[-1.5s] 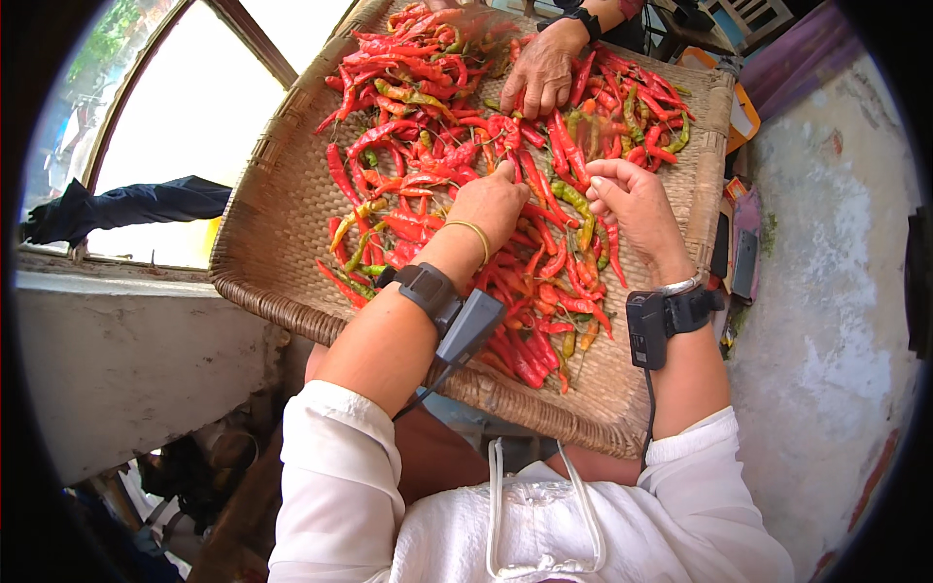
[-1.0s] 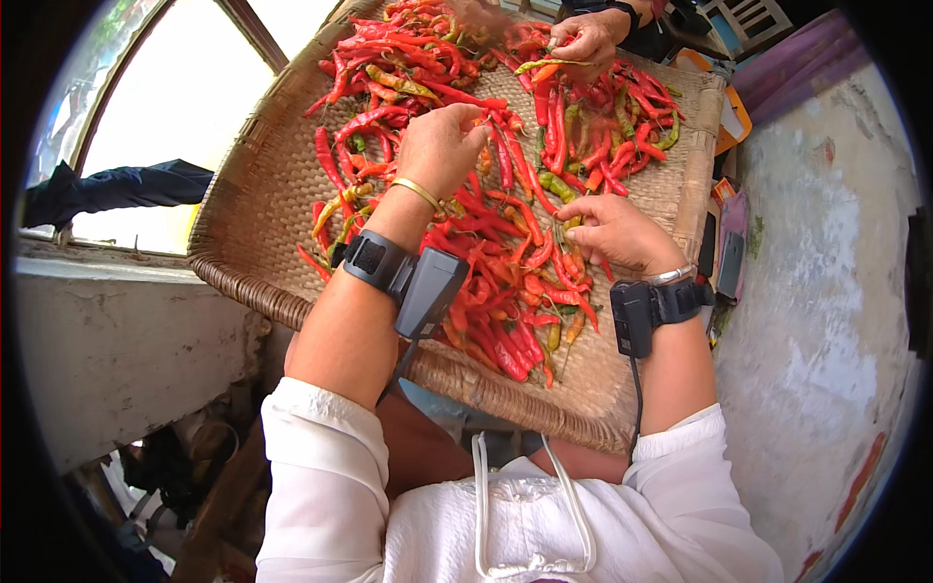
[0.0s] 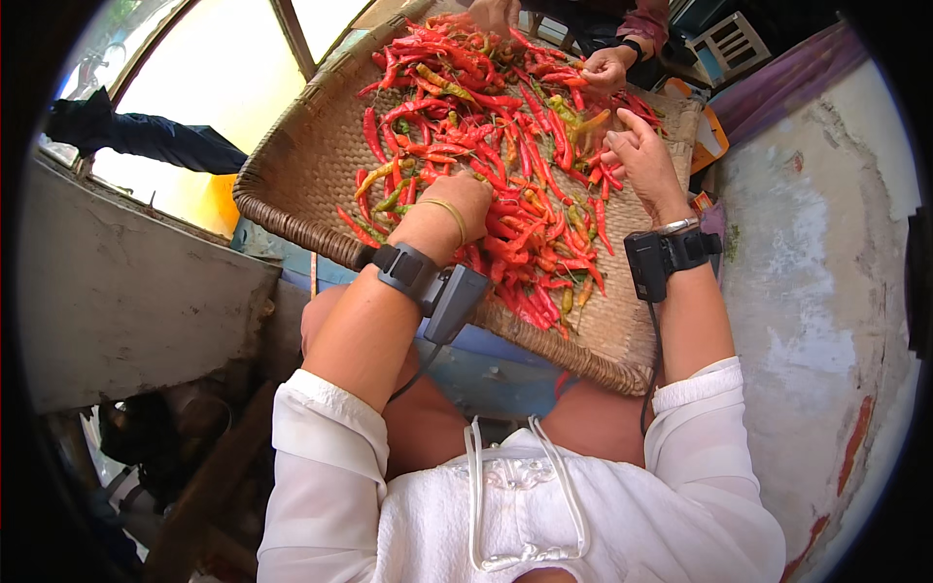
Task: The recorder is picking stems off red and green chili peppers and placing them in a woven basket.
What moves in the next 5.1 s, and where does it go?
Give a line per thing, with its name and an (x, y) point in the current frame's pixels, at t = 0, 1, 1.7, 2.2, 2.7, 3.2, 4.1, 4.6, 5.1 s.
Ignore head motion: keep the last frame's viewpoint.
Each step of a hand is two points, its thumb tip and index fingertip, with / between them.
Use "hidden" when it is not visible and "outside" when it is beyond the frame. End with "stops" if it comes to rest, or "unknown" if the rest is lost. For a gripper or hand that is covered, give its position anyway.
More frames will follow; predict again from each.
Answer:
long red chili pepper: hidden hidden (582, 158) (575, 112) (575, 112) (575, 112) (575, 112) hidden hidden
yellow-green chili pepper: (590, 128) (572, 134) (572, 134) (572, 134) (572, 134) (572, 134) (572, 134) hidden hidden
red chili pepper: hidden hidden hidden (483, 159) (535, 168) hidden hidden hidden hidden
red chili pepper: hidden hidden hidden hidden hidden (492, 150) (522, 166) (518, 175) hidden
left hand: (475, 229)/(476, 200) (527, 185)/(539, 166) (481, 160)/(479, 143) (471, 163)/(467, 156) (526, 173)/(529, 160) (500, 186)/(494, 173) (519, 172)/(518, 165) (500, 191)/(496, 168) (456, 148)/(459, 146)
right hand: (601, 144)/(600, 132) (569, 235)/(571, 229) (624, 163)/(617, 168) (562, 160)/(550, 159) (541, 173)/(540, 176) (601, 131)/(587, 137) (549, 179)/(546, 183) (556, 164)/(545, 154) (552, 167)/(539, 162)

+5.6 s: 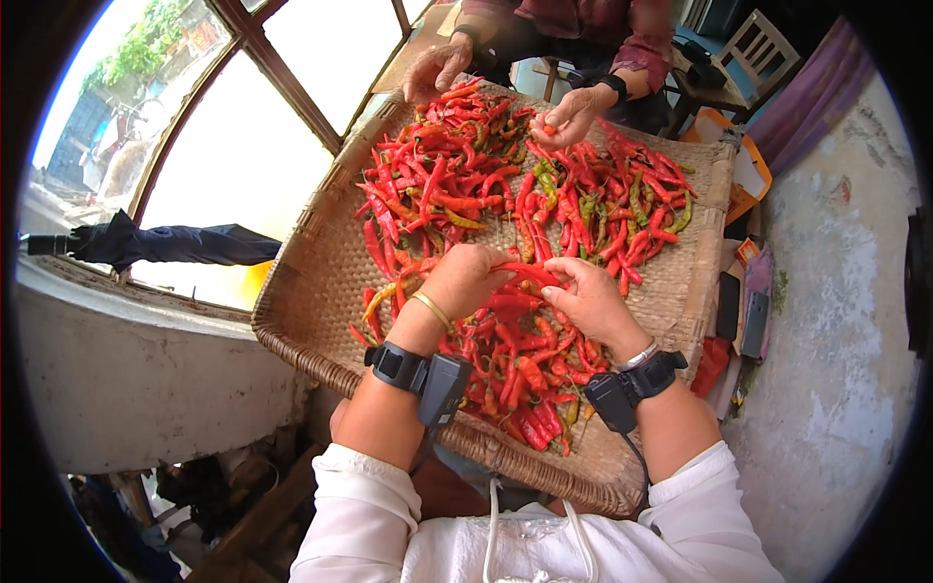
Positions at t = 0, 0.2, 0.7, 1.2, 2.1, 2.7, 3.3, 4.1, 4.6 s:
red chili pepper: hidden hidden hidden hidden (524, 312) (535, 230) stops
left hand: (507, 276)/(514, 267) (517, 290)/(525, 276) (504, 271)/(507, 247) (517, 284)/(521, 265) (502, 316)/(502, 310) (525, 250)/(502, 200) (548, 313)/(546, 300) (503, 299)/(499, 288) (504, 324)/(504, 310)
right hand: (547, 289)/(551, 268) (542, 303)/(544, 288) (565, 265)/(570, 244) (550, 297)/(547, 284) (541, 357)/(537, 329) (555, 361)/(562, 350) (559, 285)/(559, 284) (611, 236)/(608, 218) (559, 292)/(552, 281)

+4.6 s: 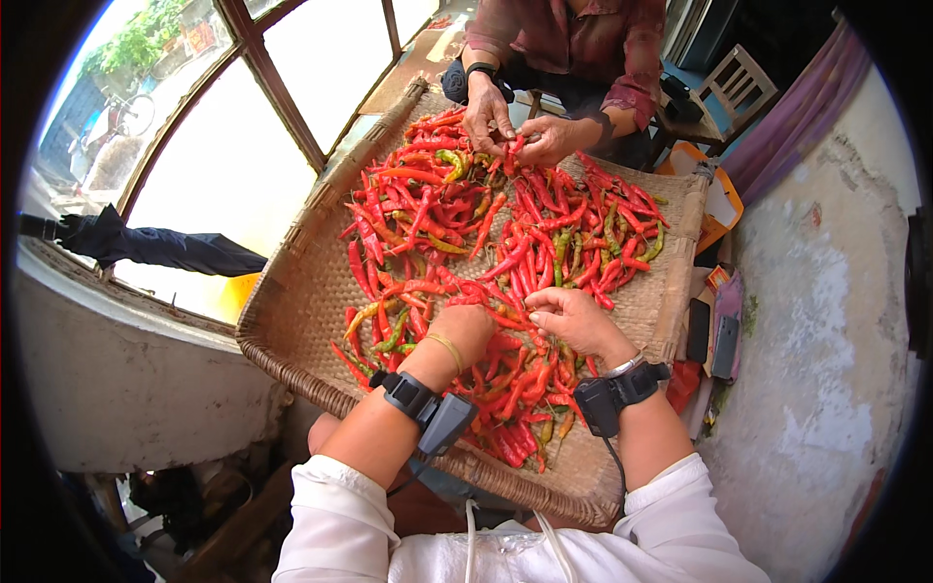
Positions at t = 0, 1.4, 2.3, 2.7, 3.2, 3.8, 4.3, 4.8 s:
left hand: (482, 346)/(482, 333) (501, 268)/(517, 284) (477, 331)/(475, 320) (509, 287)/(496, 291) (496, 281)/(497, 265) (483, 324)/(479, 316) (476, 288)/(467, 285) (547, 322)/(542, 317)
right hand: (536, 316)/(529, 306) (516, 331)/(508, 331) (542, 376)/(542, 363) (527, 371)/(528, 354) (534, 400)/(533, 385) (524, 377)/(518, 373) (515, 365)/(515, 362) (531, 327)/(532, 341)

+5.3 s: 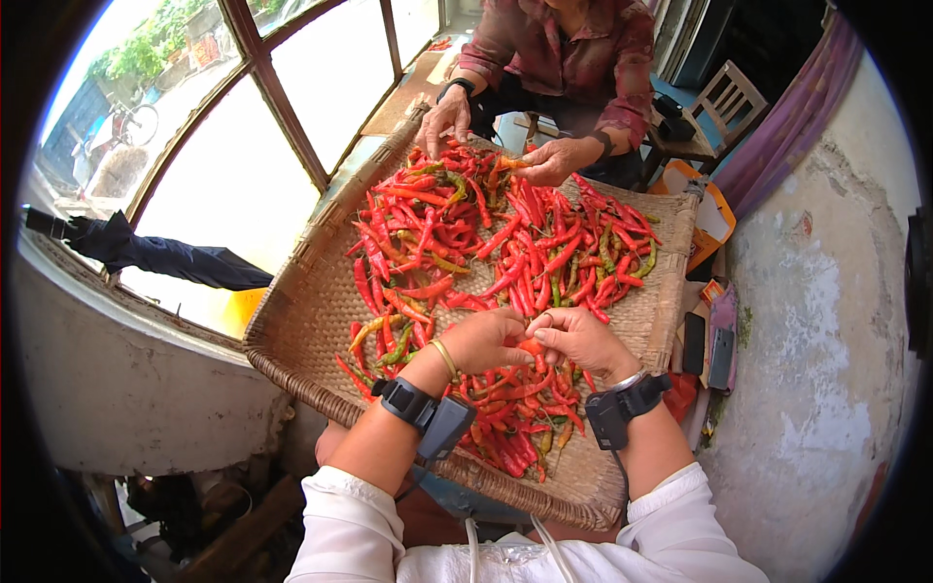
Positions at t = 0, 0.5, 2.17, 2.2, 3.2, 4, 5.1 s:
left hand: (532, 361)/(520, 347) (508, 368)/(508, 355) (465, 341)/(457, 334) (461, 346)/(454, 339) (482, 358)/(494, 353) (485, 320)/(477, 307) (429, 321)/(429, 314)
right hand: (540, 324)/(534, 335) (547, 327)/(552, 344) (572, 295)/(568, 284) (569, 298)/(569, 285) (529, 381)/(531, 367) (528, 348)/(541, 349) (542, 325)/(533, 318)

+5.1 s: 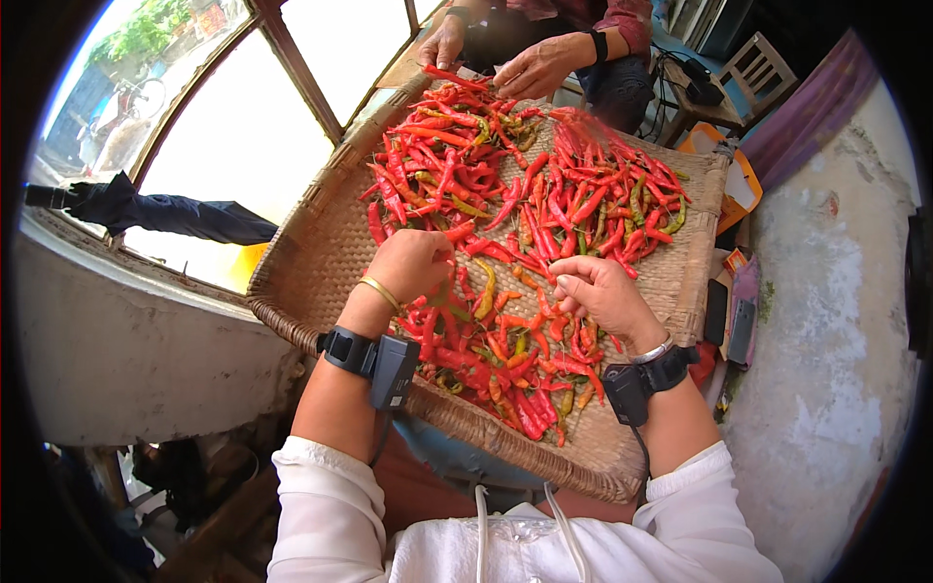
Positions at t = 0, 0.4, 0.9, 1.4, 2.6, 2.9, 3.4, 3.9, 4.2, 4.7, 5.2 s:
green-orange chili pepper: (485, 289) (491, 308) hidden hidden hidden hidden hidden hidden hidden hidden hidden
left hand: (444, 268)/(443, 262) (513, 272)/(507, 270) (540, 314)/(535, 309) (488, 313)/(488, 305) (485, 333)/(479, 306) (494, 314)/(486, 311) (532, 310)/(529, 307) (528, 310)/(525, 306) (539, 310)/(542, 315) (503, 341)/(499, 319) (501, 324)/(508, 311)
right hand: (566, 275)/(555, 268) (529, 321)/(527, 298) (543, 328)/(542, 313) (536, 336)/(535, 315) (541, 318)/(535, 304) (538, 328)/(536, 308) (537, 335)/(544, 325) (586, 263)/(578, 253) (533, 343)/(526, 333) (605, 244)/(598, 232) (561, 287)/(553, 280)

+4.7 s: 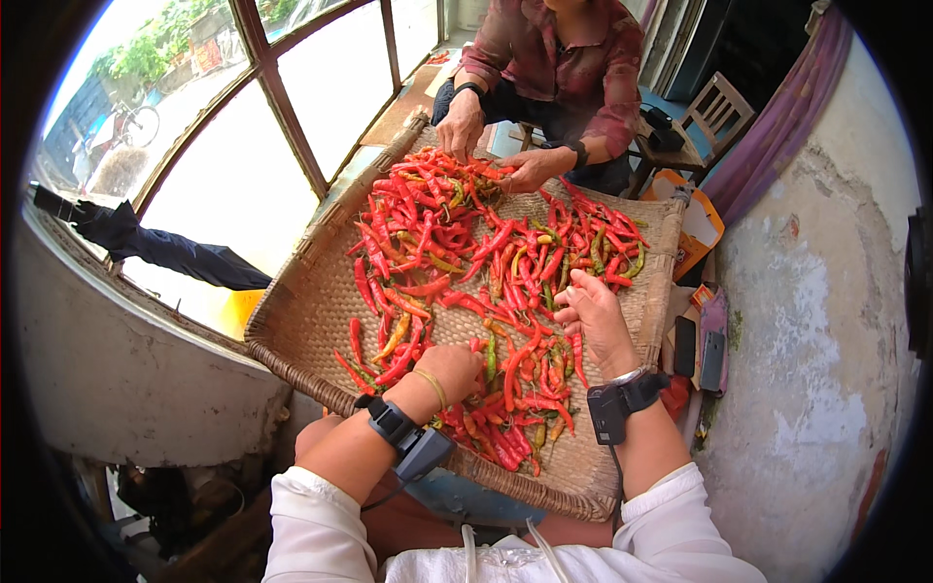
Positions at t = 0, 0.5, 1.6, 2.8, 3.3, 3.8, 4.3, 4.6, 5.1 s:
orange-red chili pepper: hidden hidden hidden hidden hidden hidden (504, 313) (546, 274) (555, 259)
left hand: (478, 383)/(474, 363) (476, 368)/(483, 356) (477, 375)/(484, 343) (499, 353)/(495, 349) (477, 360)/(462, 348) (474, 360)/(465, 351) (507, 324)/(501, 325) (493, 349)/(488, 331) (472, 362)/(470, 355)
right hand: (567, 291)/(561, 281) (529, 332)/(522, 325) (552, 306)/(550, 292) (510, 368)/(504, 357) (558, 292)/(550, 286) (518, 344)/(513, 335) (509, 350)/(505, 348) (542, 304)/(537, 298) (521, 384)/(507, 366)

